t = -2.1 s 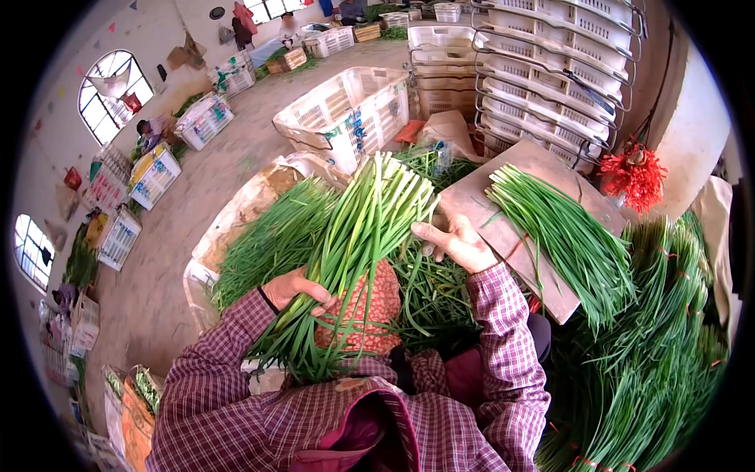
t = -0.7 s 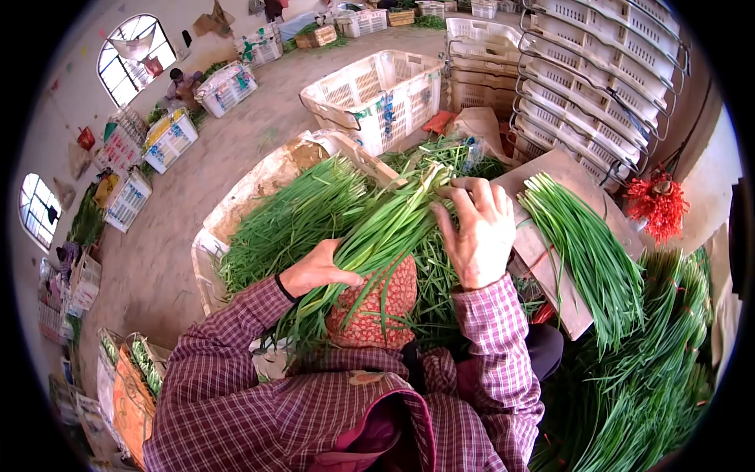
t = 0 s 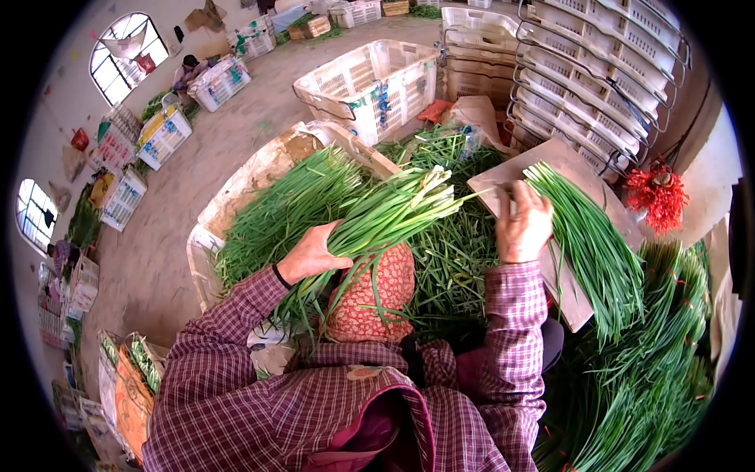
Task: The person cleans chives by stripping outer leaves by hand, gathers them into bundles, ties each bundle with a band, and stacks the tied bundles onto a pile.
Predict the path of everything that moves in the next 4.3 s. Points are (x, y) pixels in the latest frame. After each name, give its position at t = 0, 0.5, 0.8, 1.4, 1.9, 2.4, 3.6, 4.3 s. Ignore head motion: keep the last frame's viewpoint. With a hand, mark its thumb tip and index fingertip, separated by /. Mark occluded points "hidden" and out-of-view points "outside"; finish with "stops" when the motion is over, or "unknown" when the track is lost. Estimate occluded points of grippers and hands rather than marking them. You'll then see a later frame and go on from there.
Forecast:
bunch of green chives: (377, 221) (377, 222) (388, 231) (376, 255) (375, 257) (375, 262) (380, 266) (382, 268)
left hand: (350, 263)/(356, 224) (353, 261)/(355, 223) (359, 260)/(358, 220) (332, 276)/(368, 233) (331, 262)/(366, 232) (345, 265)/(368, 239) unknown
right hand: (503, 186)/(508, 192) (522, 222)/(526, 212) (439, 222)/(453, 215) (539, 251)/(553, 246) (521, 245)/(526, 247) (442, 257)/(447, 252) (435, 252)/(440, 244) (496, 249)/(497, 247)

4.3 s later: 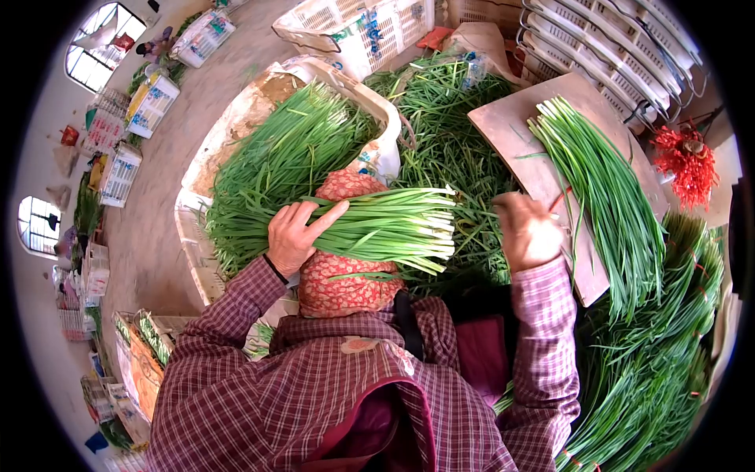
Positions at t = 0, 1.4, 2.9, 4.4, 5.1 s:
left hand: (324, 227)/(347, 203) (324, 234)/(335, 199) (315, 243)/(321, 199) (347, 289)/(358, 226) (349, 301)/(369, 255)
right hand: (501, 205)/(502, 203) (460, 203)/(459, 200) (467, 233)/(472, 230) (448, 206)/(445, 186) (539, 131)/(546, 132)

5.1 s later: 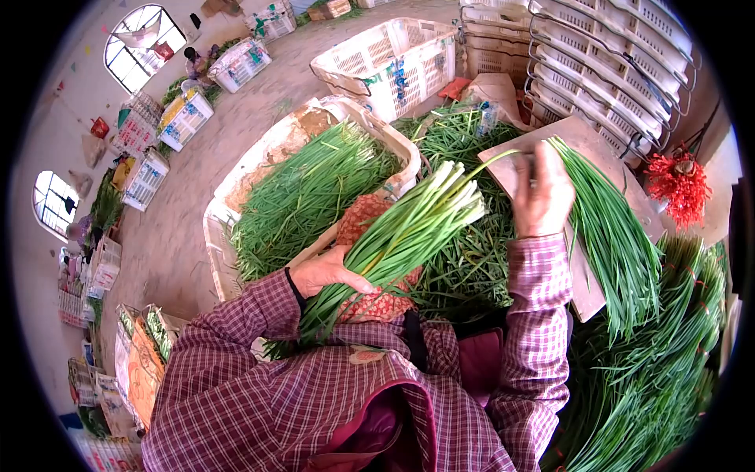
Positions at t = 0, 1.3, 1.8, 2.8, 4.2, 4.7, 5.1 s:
bunch of green chives: (392, 238) (380, 234) (389, 241) (468, 229) (416, 144) (441, 183) (437, 190)
yellow-tipped chive leaf: hidden hidden hidden hidden (455, 125) (478, 162) (476, 166)
left hand: (368, 293)/(388, 259) (344, 296)/(360, 228) (354, 295)/(370, 242) (458, 298)/(473, 280) outside (406, 43)/(401, 33) (408, 70)/(407, 57)
right hand: (521, 151)/(527, 152) (550, 185)/(561, 178) (478, 212)/(477, 193) (498, 189)/(464, 180) (522, 255)/(536, 223) (490, 185)/(496, 178) (491, 192)/(494, 178)

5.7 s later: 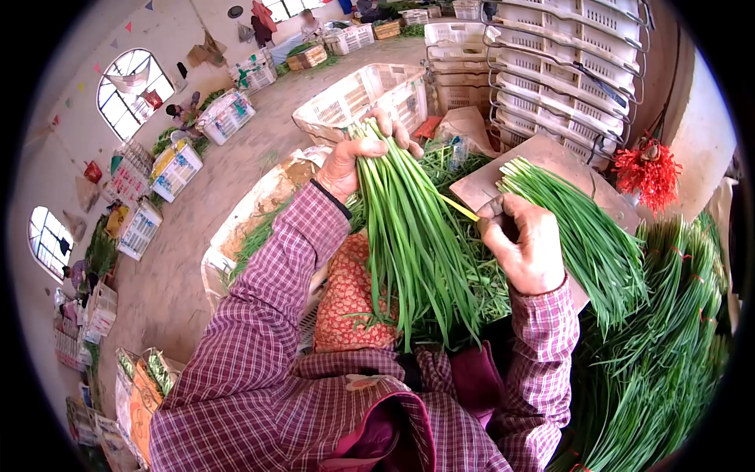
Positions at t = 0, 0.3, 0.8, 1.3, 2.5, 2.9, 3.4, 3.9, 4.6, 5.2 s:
bunch of green chives: (410, 230) (419, 244) (418, 258) (369, 227) (335, 227) (339, 210) (346, 206) (351, 218) (407, 188) (402, 215)
yellow-tipped chive leaf: (458, 208) (468, 192) (470, 187) hidden hidden hidden hidden hidden hidden hidden
left hand: (379, 146)/(383, 132) (393, 163)/(404, 145) (396, 188)/(400, 173) (292, 132)/(294, 128) (242, 132)/(252, 126) (254, 109)/(258, 110) (297, 105)/(300, 109) (341, 127)/(342, 124) (537, 245)/(527, 241) (485, 330)/(493, 323)
right hand: (489, 227)/(487, 219) (477, 191)/(469, 186) (563, 173)/(548, 173) (518, 229)/(518, 217) (431, 313)/(437, 302) (494, 282)/(497, 275) (390, 248)/(398, 234) (482, 197)/(487, 199) (435, 229)/(470, 189) (441, 248)/(452, 228)

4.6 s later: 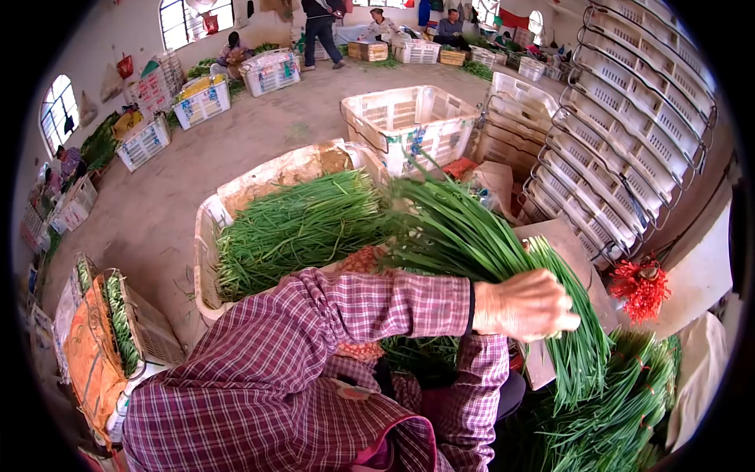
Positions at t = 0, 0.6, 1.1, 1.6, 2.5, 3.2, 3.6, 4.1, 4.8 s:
bunch of green chives: (466, 236) (447, 256) (345, 281) (334, 271) (343, 269) (344, 268) (471, 284) (534, 291) (560, 272)
left hand: (552, 324)/(547, 319) (485, 378)/(491, 374) (408, 348)/(412, 353) (392, 343)/(405, 349) (398, 375)/(404, 373) (390, 371)/(393, 365) (480, 296)/(483, 281) (608, 260)/(609, 239) (577, 209)/(578, 201)
right hand: (471, 279)/(507, 255) (458, 293)/(473, 279) (402, 300)/(403, 295) (371, 302)/(377, 299) (402, 314)/(399, 314) (496, 323)/(492, 317) (461, 325)/(515, 252) (507, 286)/(558, 242) (569, 279)/(585, 248)

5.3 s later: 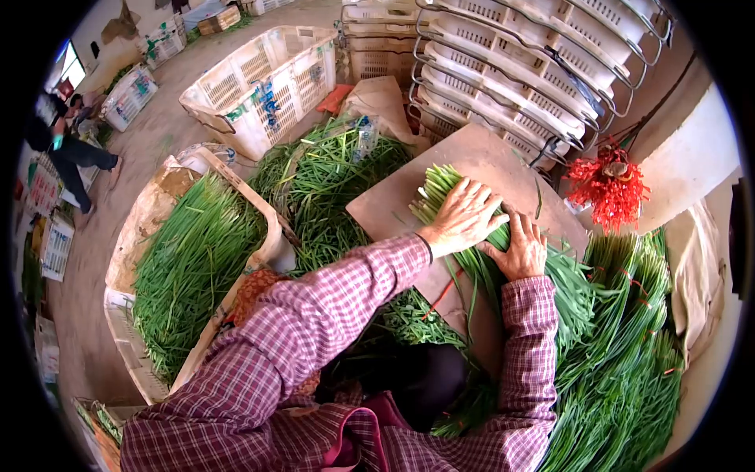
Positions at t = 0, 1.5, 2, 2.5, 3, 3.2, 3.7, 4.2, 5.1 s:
bunch of green chives: (501, 242) (513, 269) (524, 265) (515, 269) (523, 275) (532, 271) (524, 269) (529, 280) (516, 282)
red tie band: (445, 290) hidden (493, 229) (444, 262) (487, 234) (491, 206) (479, 233) (470, 246) (454, 267)
left hand: (502, 218)/(497, 194) (461, 236)/(496, 203) (444, 248)/(498, 203) (456, 241)/(494, 201) (450, 239)/(492, 203) (449, 233)/(479, 205) (493, 197)/(493, 174) (478, 213)/(470, 214) (474, 203)/(470, 203)
right hand: (478, 246)/(508, 205) (449, 249)/(453, 245) (491, 231)/(490, 233) (423, 274)/(428, 270) (488, 225)/(495, 228) (489, 201)/(500, 193) (491, 220)/(497, 219) (488, 232)/(499, 227) (472, 262)/(480, 252)

